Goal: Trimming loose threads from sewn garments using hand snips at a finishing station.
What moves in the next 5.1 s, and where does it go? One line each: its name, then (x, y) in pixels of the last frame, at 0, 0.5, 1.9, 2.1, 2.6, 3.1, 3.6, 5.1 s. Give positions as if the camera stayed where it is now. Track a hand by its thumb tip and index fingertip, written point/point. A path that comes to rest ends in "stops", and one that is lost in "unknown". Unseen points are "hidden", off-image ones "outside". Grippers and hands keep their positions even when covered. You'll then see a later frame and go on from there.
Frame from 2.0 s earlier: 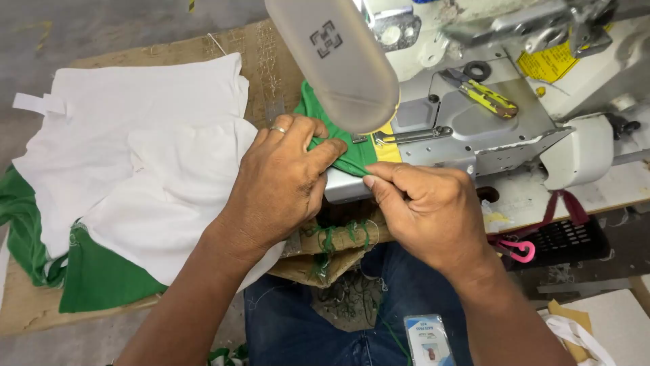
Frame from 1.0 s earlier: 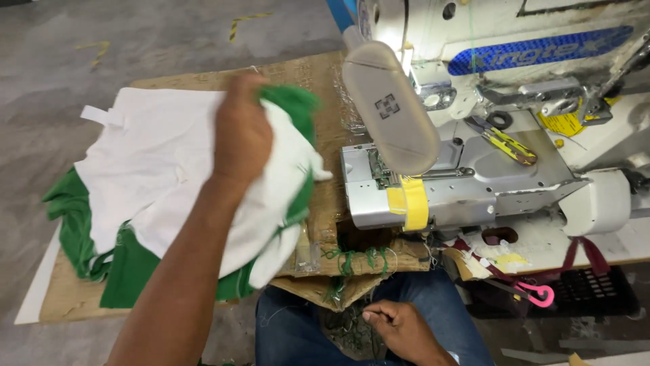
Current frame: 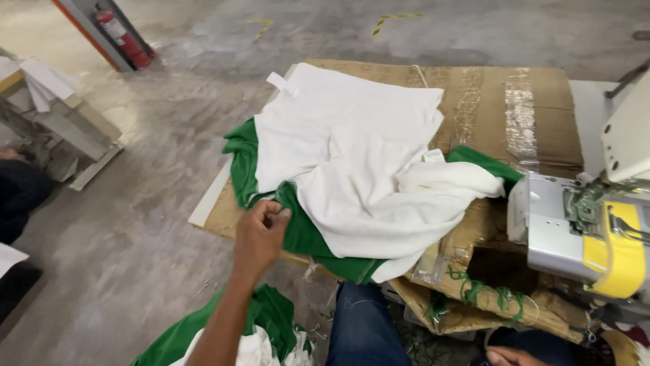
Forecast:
white T-shirt with green sleeves: (371, 203) (405, 208) (414, 215) (414, 214) (366, 218) (363, 210) (345, 243) outside
left hand: (289, 215)/(282, 213) (440, 320)/(440, 315) (393, 286)/(405, 297) (388, 283)/(400, 291) (241, 225)/(249, 216) (319, 192)/(288, 167) (264, 222)/(273, 210) outside
right hand: (477, 341)/(477, 330) (443, 317)/(445, 287) (461, 278)/(454, 292) (456, 268)/(454, 293) (443, 292)/(433, 307) (423, 237)/(425, 246) (443, 336)/(442, 330) (345, 363)/(347, 359)

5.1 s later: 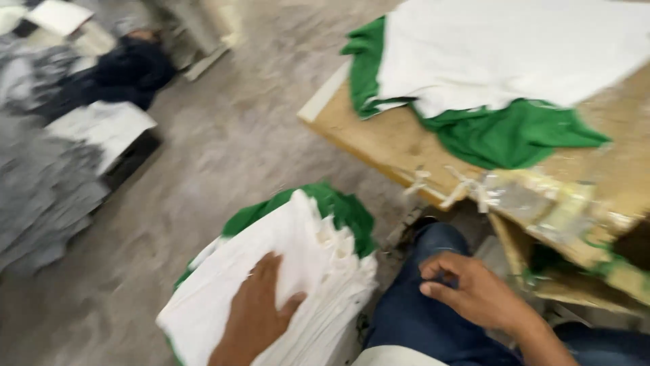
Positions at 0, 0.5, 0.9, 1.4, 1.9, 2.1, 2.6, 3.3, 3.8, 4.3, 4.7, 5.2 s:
white T-shirt with green sleeves: (274, 274) (377, 208) stops
white T-shirt with green sleeves: (498, 61) (498, 61) (507, 41) (569, 117) (550, 169) (526, 169) (595, 200) (571, 192) (618, 168) (603, 160) (635, 161) (616, 178)
left hand: (303, 294)/(277, 257) (545, 118)/(554, 85) (527, 60)/(528, 69) outside/(646, 188) (495, 80)/(495, 25) (471, 78)/(464, 68) (629, 219)/(608, 195) (531, 100)/(507, 109) outside (527, 151)/(508, 141) (572, 76)/(555, 75) (642, 308)/(649, 279)

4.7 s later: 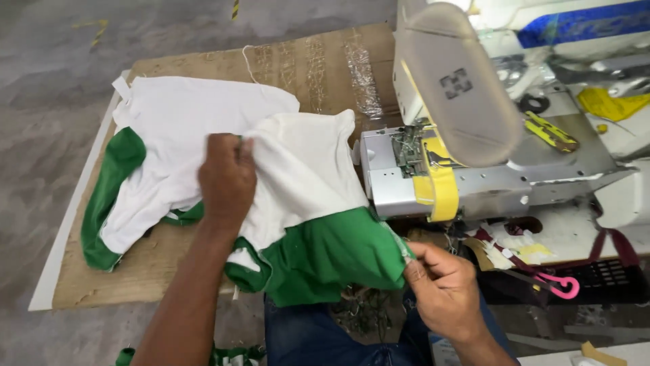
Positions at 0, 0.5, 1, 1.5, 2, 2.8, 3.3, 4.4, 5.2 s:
white T-shirt with green sleeves: (310, 198) (309, 217) (309, 213) (310, 212) (310, 213) (312, 214) (310, 211) (348, 217) (329, 204)
left hand: (251, 149)/(241, 153) (378, 296)/(367, 273) (354, 294)/(357, 289) (333, 281)/(334, 281) (330, 254)/(336, 260) (357, 271)/(353, 264) (327, 264)/(330, 253) (395, 123)/(373, 119) (317, 271)/(296, 255)
right hand: (403, 259)/(391, 246) (384, 287)/(376, 282) (390, 289)/(384, 277) (410, 286)/(408, 268) (421, 269)/(413, 267) (373, 289)/(388, 260) (390, 264)/(382, 253) (434, 203)/(429, 229) (414, 200)/(418, 184)

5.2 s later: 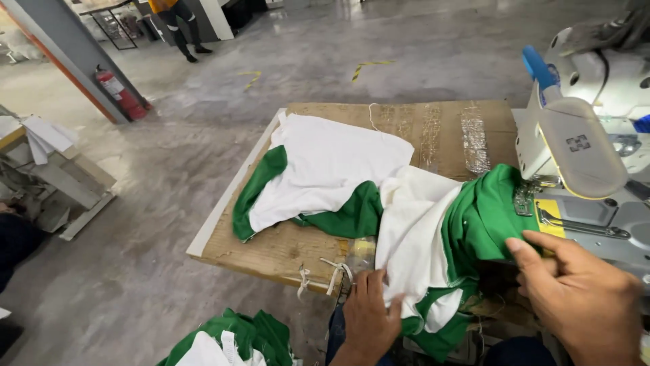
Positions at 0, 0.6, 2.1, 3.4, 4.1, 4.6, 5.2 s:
white T-shirt with green sleeves: (432, 234) (414, 229) (401, 227) (418, 263) (513, 232) (426, 240) (413, 231)
left hand: (401, 295)/(385, 275) (355, 191)/(363, 170) (472, 258)/(490, 258) (470, 225)/(458, 221) (461, 245)/(466, 244) (535, 285)/(523, 306) (525, 236)/(517, 238)
right hand: (520, 244)/(526, 233) (522, 296)/(527, 306) (519, 299)/(512, 310) (511, 280)/(517, 293) (512, 279)/(512, 287) (529, 283)/(515, 278) (535, 267)/(528, 255)

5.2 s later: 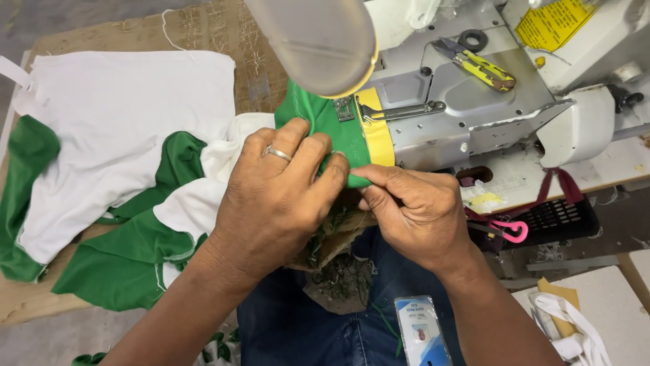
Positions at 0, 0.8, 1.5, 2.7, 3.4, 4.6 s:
white T-shirt with green sleeves: (203, 203) (185, 199) (223, 212) (181, 206) (220, 212) (216, 212)
yellow-handled thread snips: (479, 67) (479, 67) (479, 67) (479, 67) (479, 67) (456, 52)
left hand: (336, 157)/(332, 160) (309, 137)/(323, 126) (269, 114)/(307, 100) (273, 236)/(298, 228) (306, 300)/(305, 277) (309, 228)/(306, 261)
right hand: (365, 182)/(355, 171) (369, 151)/(361, 139) (372, 237)/(376, 204) (321, 233)/(315, 196) (332, 312)/(330, 315) (467, 63)/(473, 62)

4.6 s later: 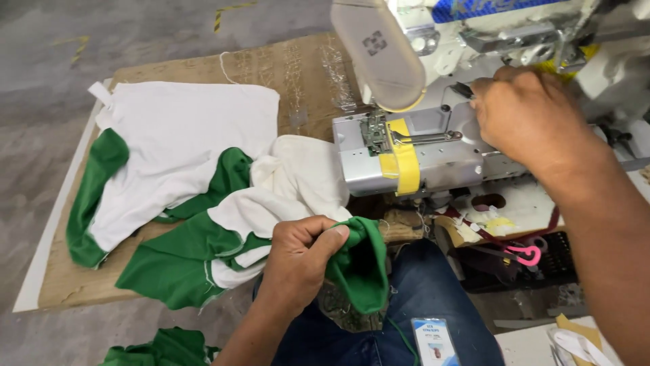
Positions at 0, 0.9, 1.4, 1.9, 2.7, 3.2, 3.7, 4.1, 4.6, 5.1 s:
white T-shirt with green sleeves: (269, 208) (253, 207) (265, 205) stops
yellow-handled thread snips: (471, 95) (502, 163) (410, 202) (407, 198) (406, 202) (404, 203) (407, 209) stops
left hand: (344, 228)/(340, 256) (345, 196)/(358, 218) (360, 183)/(377, 181) (361, 183)/(375, 192) (363, 186)/(375, 196) (365, 187)/(380, 191) stops
right hand: (480, 103)/(486, 103) (512, 158)/(501, 145) (388, 200)/(401, 175) (388, 195)/(400, 174) (383, 197)/(393, 176) (384, 193)/(388, 181) (386, 203)/(398, 186) (385, 201)/(396, 185) (383, 201)/(394, 183) (387, 199)/(390, 188)

